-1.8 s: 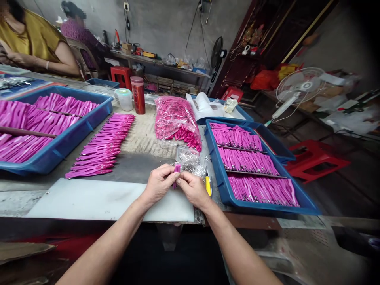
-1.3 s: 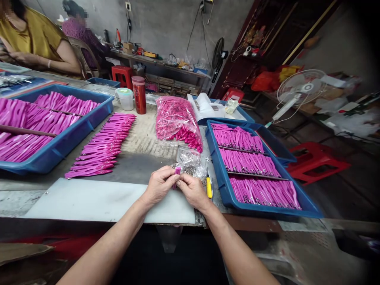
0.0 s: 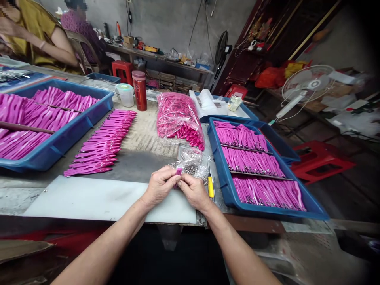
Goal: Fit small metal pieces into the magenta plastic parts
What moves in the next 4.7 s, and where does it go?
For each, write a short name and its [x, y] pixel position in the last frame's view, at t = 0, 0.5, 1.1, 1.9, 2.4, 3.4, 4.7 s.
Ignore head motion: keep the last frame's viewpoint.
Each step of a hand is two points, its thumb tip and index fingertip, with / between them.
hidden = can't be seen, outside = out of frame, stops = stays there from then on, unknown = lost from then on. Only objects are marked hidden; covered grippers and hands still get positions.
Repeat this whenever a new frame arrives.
long magenta plastic part: [179, 173] [177, 175] [178, 181] [177, 213] [187, 194] [179, 180] [180, 181]
left hand: [180, 176]/[179, 181] [180, 173]/[180, 177] [184, 173]/[180, 179] [187, 203]/[177, 214] [192, 196]/[191, 205] [178, 182]/[179, 181] [176, 184]/[179, 180]
right hand: [178, 181]/[175, 185] [177, 178]/[177, 186] [177, 180]/[181, 187] [187, 194]/[191, 202] [191, 188]/[195, 199] [192, 139]/[191, 141] [186, 138]/[187, 137]

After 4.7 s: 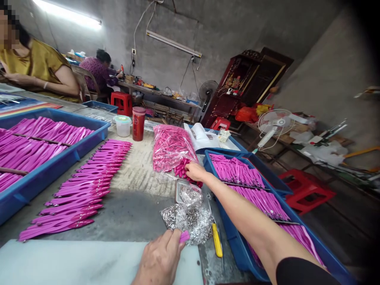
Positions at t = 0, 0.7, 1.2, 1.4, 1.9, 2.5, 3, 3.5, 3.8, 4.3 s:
long magenta plastic part: [184, 237] [184, 237] [184, 239] [185, 239] [194, 258] [197, 270] [196, 274] [195, 279] [195, 280] [194, 284]
glossy magenta pointed cap: hidden [184, 167] [193, 197] [202, 221] [214, 256] [213, 265] [210, 275] [209, 278] [209, 280] [208, 283]
left hand: [180, 242]/[182, 235] [180, 242]/[183, 235] [182, 245]/[184, 239] [183, 247]/[185, 239] [191, 267]/[192, 256] [195, 280]/[195, 267] [193, 284]/[193, 270] outside/[192, 276] outside/[192, 276] outside/[192, 281]
right hand: [185, 173]/[186, 171] [184, 172]/[183, 172] [190, 199]/[187, 198] [199, 225]/[194, 223] [212, 262]/[206, 259] [217, 269]/[210, 271] [215, 266]/outside [213, 269]/outside [212, 270]/outside [211, 272]/outside

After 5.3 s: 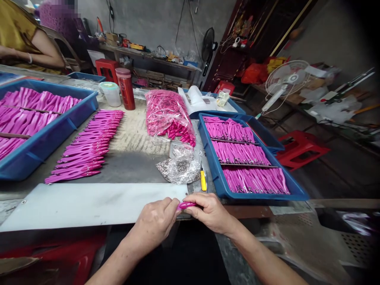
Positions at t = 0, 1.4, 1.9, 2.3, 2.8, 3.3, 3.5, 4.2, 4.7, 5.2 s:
long magenta plastic part: [179, 207] [179, 204] [174, 196] stops
glossy magenta pointed cap: [188, 205] [186, 203] [181, 193] [178, 191] [178, 191] [178, 190] [178, 191] [175, 194] [175, 194] [179, 193]
small metal pin: hidden hidden hidden hidden hidden hidden [181, 173] [176, 189] [175, 192] hidden
left hand: [177, 210]/[177, 212] [176, 206]/[177, 209] [172, 198]/[172, 197] [169, 196]/[168, 197] stops
right hand: [185, 208]/[181, 208] [183, 206]/[178, 205] [191, 182]/[186, 181] [183, 167]/[181, 169] [182, 168]/[181, 170] [184, 166]/[182, 170] [182, 172]/[181, 177] [177, 188]/[175, 195] [177, 190]/[176, 196] [182, 183]/[177, 186]

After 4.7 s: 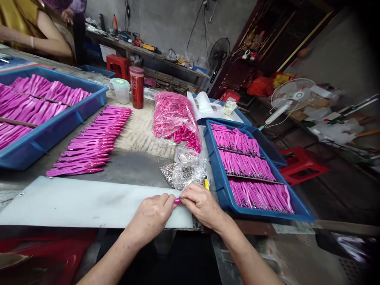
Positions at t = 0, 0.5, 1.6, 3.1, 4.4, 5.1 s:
small metal pin: hidden hidden hidden [190, 184] [187, 194] [182, 201]
right hand: [182, 198]/[180, 203] [187, 190]/[182, 193] [187, 173]/[185, 174] [193, 183]/[192, 190] [191, 193]/[189, 199] [184, 202]/[181, 206]

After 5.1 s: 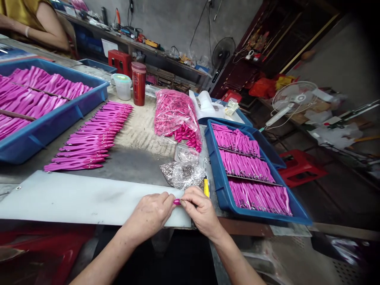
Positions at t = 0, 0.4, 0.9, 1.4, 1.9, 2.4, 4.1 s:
long magenta plastic part: [175, 202] [174, 202] [175, 202] [174, 202] [174, 201] [173, 203] [61, 176]
glossy magenta pointed cap: [178, 202] [179, 202] [179, 202] [178, 202] [179, 200] [176, 203] [82, 172]
left hand: [174, 204]/[171, 207] [174, 204]/[171, 207] [171, 205]/[170, 208] [172, 205]/[171, 208] [174, 204]/[170, 207] [174, 206]/[170, 208] [87, 158]/[93, 154]
right hand: [183, 201]/[180, 205] [185, 201]/[181, 208] [185, 202]/[186, 213] [184, 200]/[186, 211] [183, 198]/[186, 203] [179, 198]/[180, 207] unknown

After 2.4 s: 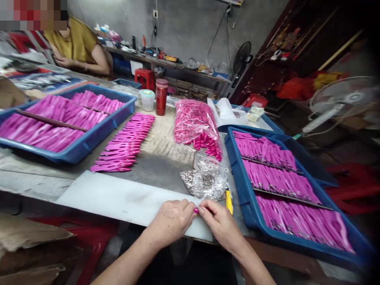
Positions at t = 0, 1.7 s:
long magenta plastic part: [194, 211] [105, 175]
glossy magenta pointed cap: [197, 211] [119, 173]
left hand: [195, 214]/[190, 215] [120, 161]/[124, 158]

